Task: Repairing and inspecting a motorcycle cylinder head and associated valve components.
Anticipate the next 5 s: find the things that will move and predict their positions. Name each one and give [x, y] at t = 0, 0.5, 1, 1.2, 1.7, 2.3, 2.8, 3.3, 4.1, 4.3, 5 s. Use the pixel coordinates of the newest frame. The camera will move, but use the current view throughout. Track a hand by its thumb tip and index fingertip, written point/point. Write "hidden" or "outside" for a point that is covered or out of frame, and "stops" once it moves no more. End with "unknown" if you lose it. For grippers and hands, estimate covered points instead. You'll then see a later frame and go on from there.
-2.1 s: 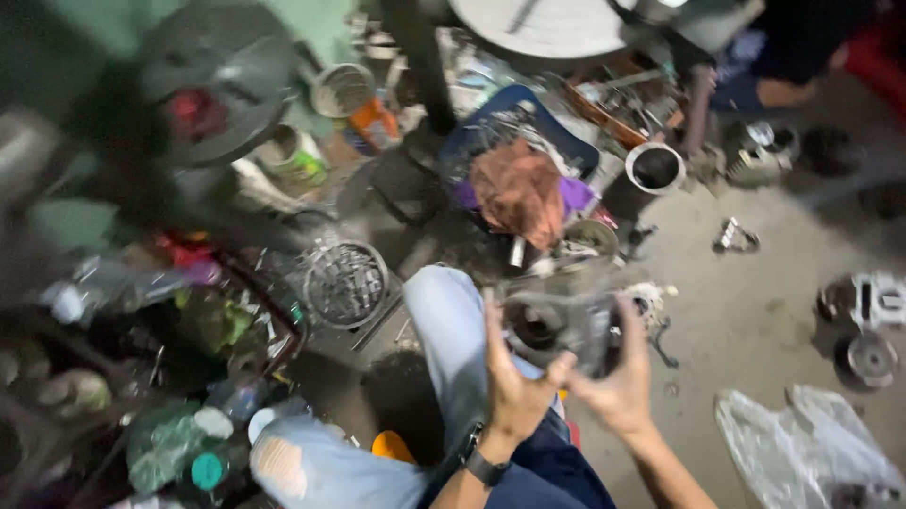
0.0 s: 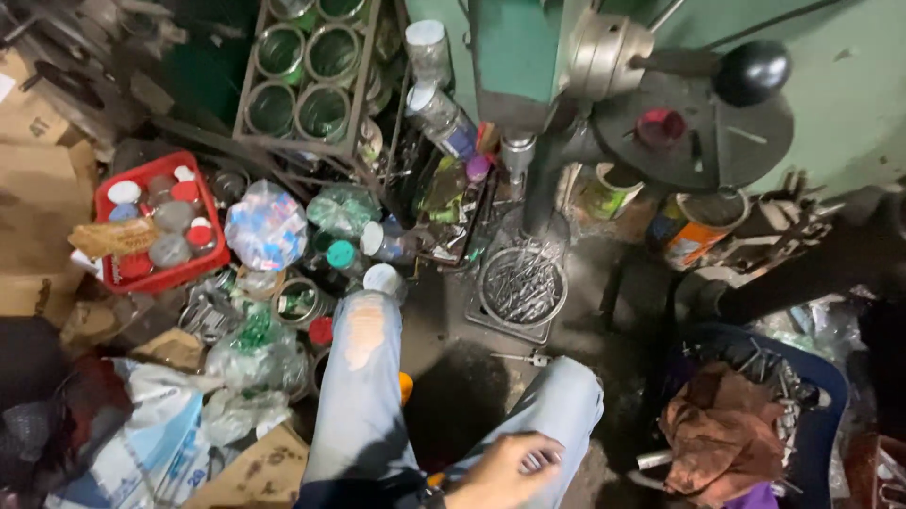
motorcycle cylinder head with hose: hidden hidden outside [701, 488] [441, 357] [435, 375] [436, 376] [435, 377] [433, 374] [432, 369] [431, 386]
steel engine valve: hidden hidden hidden hidden hidden [467, 390] [443, 372] [490, 410] [488, 420] [468, 367] [574, 400]
steel engine valve: hidden hidden hidden hidden hidden [420, 402] [425, 403] [423, 403] [427, 408] [411, 395] [534, 404]
left hand: [556, 471]/[562, 457] [526, 439]/[531, 425] [564, 463]/[570, 450] [588, 452]/[577, 404] [427, 368]/[464, 366] [377, 352]/[409, 337] [379, 359]/[414, 343] [377, 358]/[406, 341] [374, 362]/[405, 347] [376, 364]/[410, 351] [381, 359]/[416, 345]

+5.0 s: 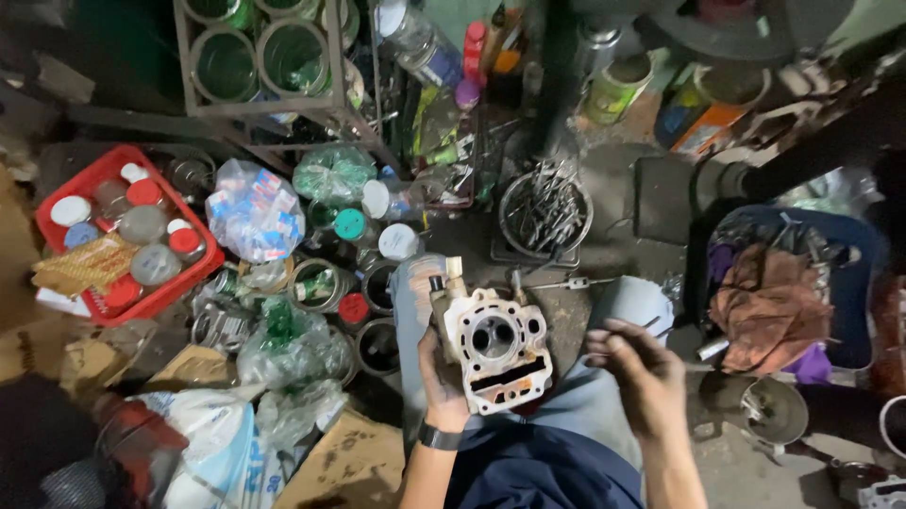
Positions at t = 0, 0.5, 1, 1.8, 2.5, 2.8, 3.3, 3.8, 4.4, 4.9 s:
motorcycle cylinder head with hose: [495, 348] [509, 355] [512, 280] [508, 330] [527, 292] [509, 301] stops
steel engine valve: [644, 327] [626, 336] [651, 347] [585, 254] hidden hidden hidden hidden hidden outside
steel engine valve: [602, 339] [576, 351] [658, 359] [572, 255] hidden hidden hidden hidden hidden hidden
dirty orange-brown rag: [767, 307] [767, 307] [767, 307] [767, 307] [767, 307] [767, 307] [767, 307] [767, 307] [718, 310] [759, 247]
left hand: [427, 332]/[455, 308] [438, 332]/[465, 310] [486, 272]/[495, 269] [496, 302]/[512, 292] [451, 261]/[455, 253] [457, 282]/[463, 275] [475, 289]/[481, 285] [473, 284]/[481, 292] [476, 291]/[480, 294] [576, 284]/[577, 273]
right hand: [617, 341]/[611, 322] [588, 348]/[582, 325] [609, 355]/[600, 343] [543, 323]/[540, 296] [539, 315]/[541, 314] [519, 315]/[522, 315] [501, 301]/[507, 302] [714, 309]/[721, 305] [725, 360]/[732, 374] [825, 234]/[825, 232]

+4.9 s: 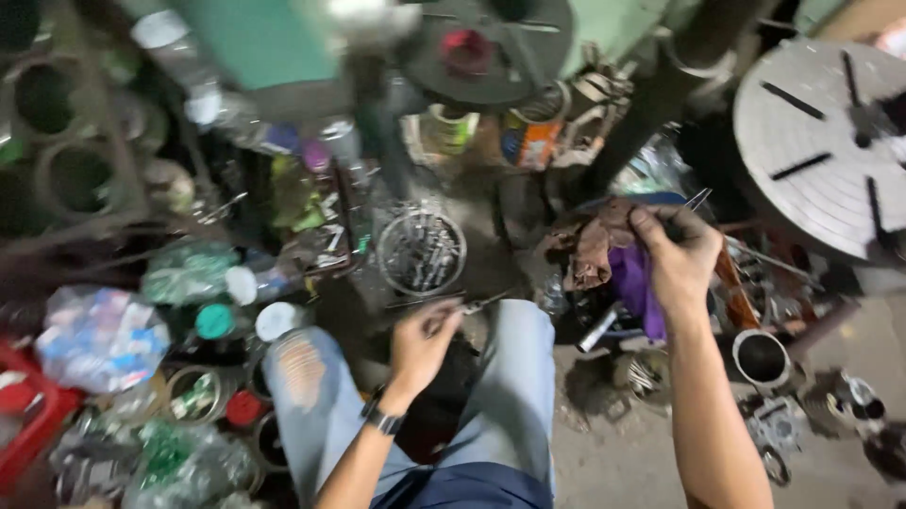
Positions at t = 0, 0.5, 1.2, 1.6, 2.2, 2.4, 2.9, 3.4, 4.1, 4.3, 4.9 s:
steel engine valve: [697, 199] [608, 205] [496, 212] [439, 276] [454, 292] [439, 318] [399, 386] [419, 399] [417, 323] [428, 310] [440, 310]
steel engine valve: hidden hidden hidden hidden hidden hidden [419, 347] [417, 355] [436, 344] [450, 342] hidden
dirty orange-brown rag: [597, 240] [411, 246] [387, 295] [395, 321] [421, 321] [413, 319] [420, 320] [426, 334] [390, 330] [405, 325] [422, 333]
left hand: [456, 318]/[456, 306] [431, 261]/[430, 254] [359, 291]/[363, 277] [373, 312]/[380, 293] [401, 295]/[405, 294] [378, 296]/[381, 286] [410, 319]/[422, 310] [400, 328]/[402, 339] [368, 320]/[375, 319] [376, 322]/[376, 302] [408, 322]/[413, 327]
right hand: [639, 217]/[640, 215] [493, 184]/[499, 179] [461, 245]/[455, 238] [405, 292]/[398, 289] [412, 332]/[419, 317] [460, 324]/[464, 320] [442, 355]/[439, 362] [464, 392]/[461, 392] [439, 334]/[440, 319] [457, 319]/[453, 309] [432, 348]/[434, 335]

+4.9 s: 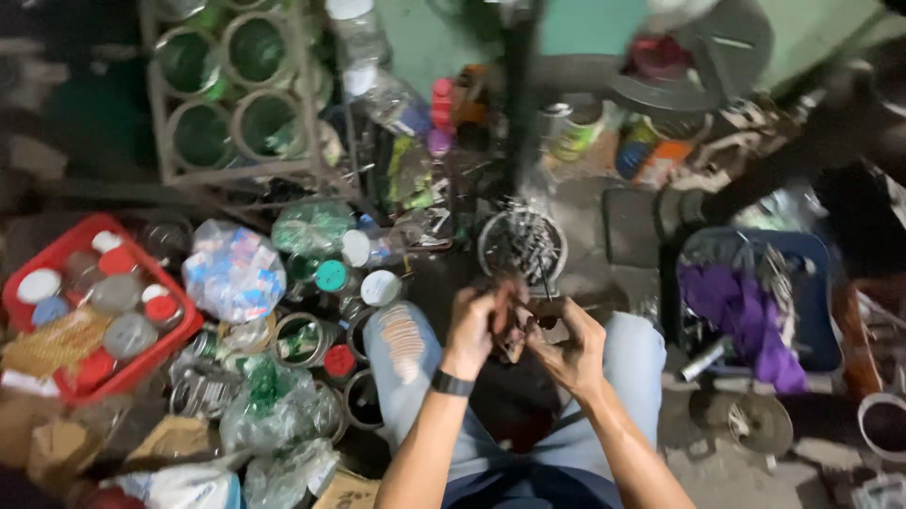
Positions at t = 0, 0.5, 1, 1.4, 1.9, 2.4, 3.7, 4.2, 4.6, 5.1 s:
steel engine valve: [545, 287] [713, 386] hidden hidden hidden hidden [441, 156] [467, 195] [489, 230] [520, 277]
dirty orange-brown rag: [507, 314] [617, 215] [682, 295] [705, 309] stops
small brown squeeze bottle: hidden hidden hidden hidden [455, 140] [394, 156] [351, 138] [361, 139] [369, 139] [417, 181]
left hand: [504, 297]/[508, 303] [712, 216]/[729, 206] [698, 257]/[694, 231] [496, 224]/[493, 225] [486, 151]/[453, 126] [381, 165]/[380, 143] [336, 151]/[338, 126] [345, 151]/[348, 125] [347, 156]/[350, 133] [421, 190]/[407, 177]
right hand: [532, 322]/[537, 309] [730, 414]/[723, 403] [684, 427]/[685, 420] [597, 331]/[594, 325] unknown

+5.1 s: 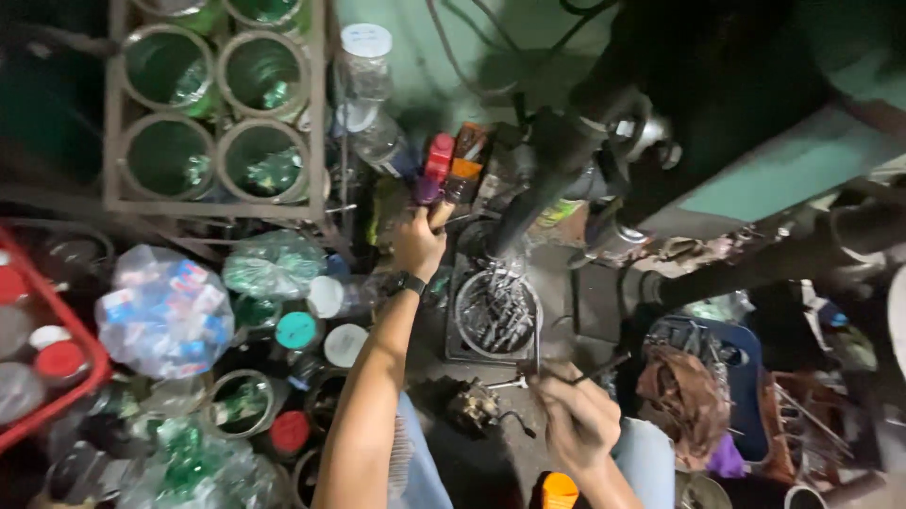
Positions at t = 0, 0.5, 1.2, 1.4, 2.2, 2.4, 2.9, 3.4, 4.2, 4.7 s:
motorcycle cylinder head with hose: [473, 406] [473, 406] [473, 406] [473, 406] [473, 406] [473, 406] [481, 383] [470, 387] [516, 383] [518, 409]
steel engine valve: [602, 369] [616, 381] [606, 364] [606, 369] [605, 385] hidden hidden hidden [705, 447] [628, 451]
steel engine valve: [538, 346] [555, 357] [550, 354] [549, 339] [557, 378] [561, 388] [571, 385] [563, 404] [613, 452] [551, 469]
small brown squeeze bottle: [440, 215] [452, 195] [469, 166] stops
left hand: [442, 226]/[430, 208] [499, 371]/[477, 350] [512, 359]/[495, 348] [518, 379]/[514, 369] [520, 407]/[515, 403] [484, 352]/[471, 346] [500, 395]/[502, 356] [496, 382]/[494, 371] [465, 377]/[490, 360] [456, 401]/[486, 385]
right hand: [548, 381]/[544, 376] [573, 403]/[566, 395] [559, 395]/[559, 386] [562, 374]/[564, 363] [579, 402]/[566, 386] [577, 410]/[572, 396] [587, 409]/[582, 399] [583, 433]/[578, 424] [662, 505]/[657, 489] [592, 503]/[591, 498]

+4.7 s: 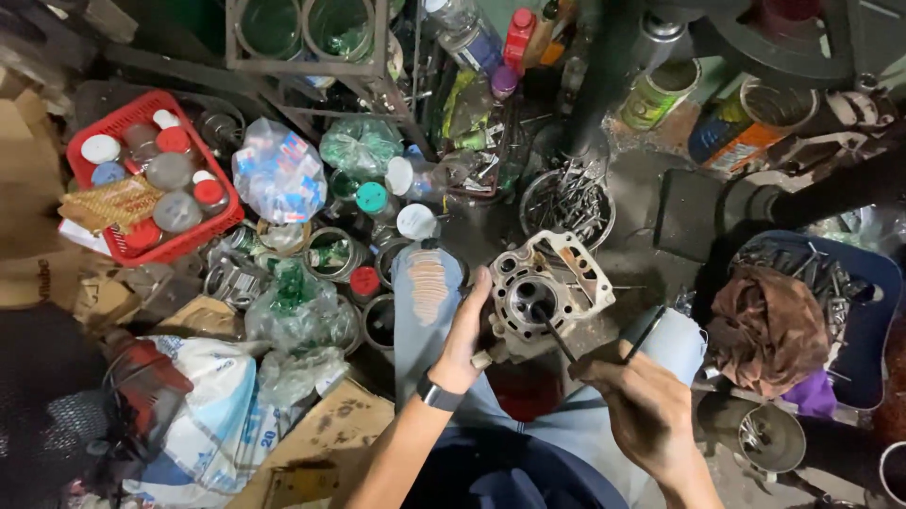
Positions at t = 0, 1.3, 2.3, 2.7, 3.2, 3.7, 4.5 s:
motorcycle cylinder head with hose: [545, 293] [536, 313] [512, 292] [528, 300] [529, 302] [532, 306] [553, 353]
steel engine valve: [644, 335] hidden hidden [566, 340] [560, 333] [538, 328] hidden
steel engine valve: [558, 339] hidden [518, 307] [535, 316] [538, 319] [539, 336] [542, 367]
left hand: [482, 272]/[519, 270] [488, 289]/[507, 290] [463, 281]/[472, 270] [484, 293]/[483, 266] [495, 300]/[488, 272] [499, 302]/[493, 272] [493, 307]/[529, 303]
right hand: [594, 378]/[592, 369] [576, 365]/[560, 318] [601, 375]/[585, 346] [593, 354]/[577, 355] [568, 345]/[560, 341] [548, 340]/[554, 330] [565, 428]/[653, 337]

